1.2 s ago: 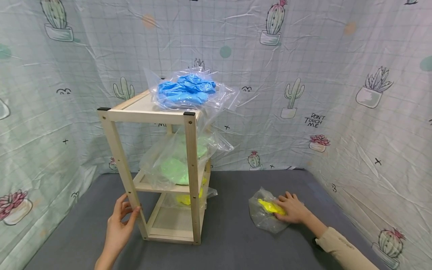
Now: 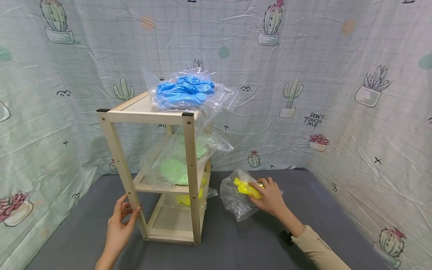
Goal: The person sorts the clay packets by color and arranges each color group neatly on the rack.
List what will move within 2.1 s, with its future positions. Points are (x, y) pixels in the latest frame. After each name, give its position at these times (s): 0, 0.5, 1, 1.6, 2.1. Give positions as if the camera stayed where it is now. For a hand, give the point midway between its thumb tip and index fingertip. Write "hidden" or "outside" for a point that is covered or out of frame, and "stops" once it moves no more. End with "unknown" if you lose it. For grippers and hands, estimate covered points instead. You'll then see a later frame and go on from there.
yellow clay in clear bag: (244, 191) (222, 191) (207, 195) (178, 203) (175, 206)
right hand: (247, 190) (223, 191) (202, 192) (186, 204) (184, 209)

